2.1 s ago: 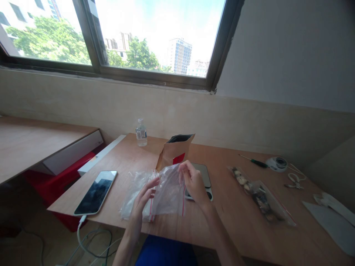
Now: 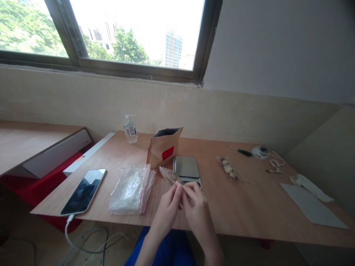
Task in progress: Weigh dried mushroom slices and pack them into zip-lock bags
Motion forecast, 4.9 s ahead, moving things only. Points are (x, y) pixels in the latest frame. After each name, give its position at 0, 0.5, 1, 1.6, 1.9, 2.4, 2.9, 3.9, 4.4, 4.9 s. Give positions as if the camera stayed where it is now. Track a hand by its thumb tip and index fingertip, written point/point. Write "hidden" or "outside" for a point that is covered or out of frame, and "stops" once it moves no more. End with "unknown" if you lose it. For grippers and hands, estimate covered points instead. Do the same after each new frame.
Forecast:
clear zip-lock bag with red seal: (172, 181) (165, 187) (197, 190) (176, 183) (168, 181) (167, 179) (164, 178) (144, 172) (145, 171) (147, 166)
dark dried mushroom slices: hidden hidden hidden hidden hidden hidden (165, 177) (173, 128) hidden hidden
left hand: (181, 186)/(187, 193) (177, 190)/(182, 199) (176, 191)/(183, 202) (170, 188)/(173, 181) (162, 186)/(164, 176) (164, 183)/(166, 175) (160, 182)/(164, 175) (135, 180)/(138, 173) (135, 181)/(137, 171) (145, 183)/(143, 170)
right hand: (183, 190)/(175, 191) (179, 191)/(176, 194) (221, 187)/(220, 186) (193, 185)/(190, 177) (172, 188)/(169, 169) (165, 185)/(167, 164) (162, 181)/(163, 176) (173, 131)/(175, 126) (168, 134)/(167, 125) (169, 149)/(161, 150)

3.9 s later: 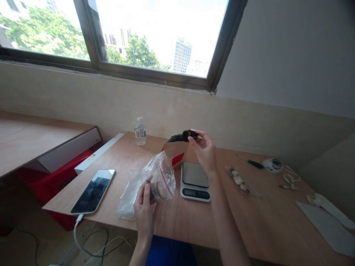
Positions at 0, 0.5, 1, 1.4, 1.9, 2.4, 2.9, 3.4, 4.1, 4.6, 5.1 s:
clear zip-lock bag with red seal: (159, 178) (160, 177) (163, 172) (171, 175) (165, 175) (143, 172) (147, 170) (148, 173) (173, 172) (171, 193) (143, 194)
brown dried mushroom slices: hidden hidden hidden (169, 184) (172, 179) (190, 133) (188, 133) hidden hidden hidden hidden
left hand: (148, 185)/(149, 177) (147, 186)/(149, 175) (158, 189)/(156, 175) (166, 191)/(164, 181) (158, 188)/(157, 189) (137, 184)/(137, 185) (138, 184)/(138, 184) (141, 183)/(140, 183) (159, 189)/(154, 182) (162, 186)/(162, 186) (140, 178)/(133, 171)
right hand: (190, 138)/(191, 133) (183, 140)/(181, 131) (185, 156)/(176, 157) (168, 186)/(167, 180) (170, 181)/(167, 176) (193, 134)/(191, 129) (188, 133)/(186, 127) (189, 138)/(181, 140) (184, 152)/(179, 158) (182, 174)/(177, 176) (240, 184)/(245, 181)

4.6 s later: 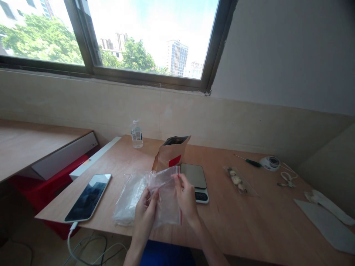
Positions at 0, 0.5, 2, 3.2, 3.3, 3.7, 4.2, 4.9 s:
clear zip-lock bag with red seal: (165, 197) (133, 199) stops
clear zip-lock bag with red seal: (237, 181) (237, 179) (182, 207) (207, 198) (203, 197) (182, 196) (182, 196) (177, 194)
pale dried mushroom slices: hidden hidden hidden hidden hidden hidden (183, 186) (186, 193)
left hand: (158, 189)/(157, 189) (135, 182)/(129, 174) (185, 200)/(185, 208) (181, 202)/(186, 208) (178, 200)/(183, 195) (174, 195)/(168, 183) (172, 197)/(172, 186) (164, 190)/(166, 181)
right hand: (178, 176)/(173, 178) (238, 184)/(243, 181) (185, 209)/(184, 210) (227, 185)/(225, 189) (219, 185)/(218, 190) (191, 196)/(186, 192) (182, 194)/(182, 175) (182, 197)/(184, 187)

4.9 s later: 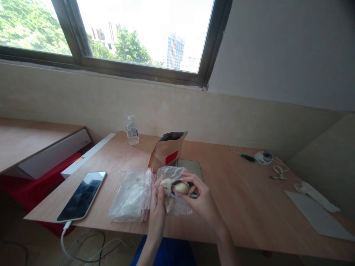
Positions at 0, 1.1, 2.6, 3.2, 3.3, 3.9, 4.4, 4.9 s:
clear zip-lock bag with red seal: (174, 191) (164, 182) (162, 178) (150, 173) (151, 171) (163, 179) (152, 181) (139, 176)
pale dried mushroom slices: (183, 188) (176, 129) hidden hidden hidden hidden hidden hidden
pale dried mushroom slices: hidden (156, 179) (169, 173) (171, 137) hidden hidden hidden hidden
pale dried mushroom slices: hidden (164, 195) (158, 190) (145, 187) (147, 185) (160, 182) (174, 171) hidden
left hand: (161, 187)/(162, 177) (152, 185)/(150, 175) (153, 185)/(153, 175) (137, 183)/(141, 174) (137, 186)/(142, 173) (156, 191)/(149, 174) (151, 190)/(150, 187) (135, 186)/(135, 182)
right hand: (179, 192)/(180, 183) (171, 132)/(169, 124) (169, 176)/(165, 172) (169, 141)/(166, 140) (174, 139)/(169, 135) (155, 190)/(153, 182) (178, 168)/(175, 166) (174, 140)/(172, 138)

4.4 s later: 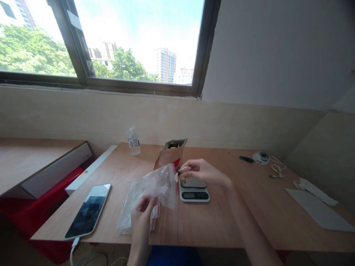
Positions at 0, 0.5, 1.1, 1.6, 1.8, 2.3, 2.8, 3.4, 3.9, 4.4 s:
clear zip-lock bag with red seal: (157, 189) (144, 185) (173, 191) (159, 213) (143, 197) (138, 202) stops
left hand: (158, 198)/(156, 196) (142, 195)/(141, 192) (162, 202)/(162, 196) (156, 193)/(156, 198) (141, 186)/(139, 187) (161, 192)/(159, 181) (161, 194)/(157, 182) (112, 194)/(82, 203) (107, 197)/(79, 202) (109, 198)/(82, 201)
right hand: (182, 173)/(179, 171) (176, 148)/(174, 146) (181, 170)/(177, 173) (167, 193)/(166, 190) (184, 192)/(181, 189) (209, 198)/(203, 195) (206, 202)/(198, 196) (217, 194)/(211, 190) stops

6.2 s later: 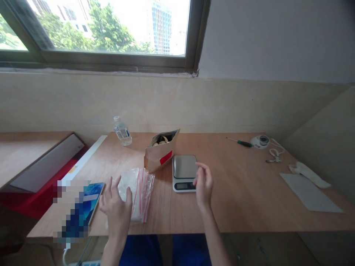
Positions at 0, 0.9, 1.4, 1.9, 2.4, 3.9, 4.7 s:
brown paper pouch with red label: (161, 151) (168, 153) (165, 158) (164, 158) (167, 158) stops
small dried mushroom slice: hidden hidden hidden (168, 165) (190, 160) hidden (183, 162)
large pale dried mushroom slice: hidden hidden hidden hidden (165, 159) (181, 165) (185, 168)
left hand: (129, 186)/(122, 177) (162, 160)/(160, 156) (159, 164)/(160, 162) (156, 163)/(158, 161) (153, 161)/(155, 159) (152, 162)/(154, 162) (151, 159)/(153, 159)
right hand: (201, 168)/(195, 163) (168, 158)/(170, 152) (163, 162)/(170, 157) (166, 164)/(174, 160) (186, 157)/(191, 158) (184, 166)/(184, 160) (191, 172)/(188, 165)

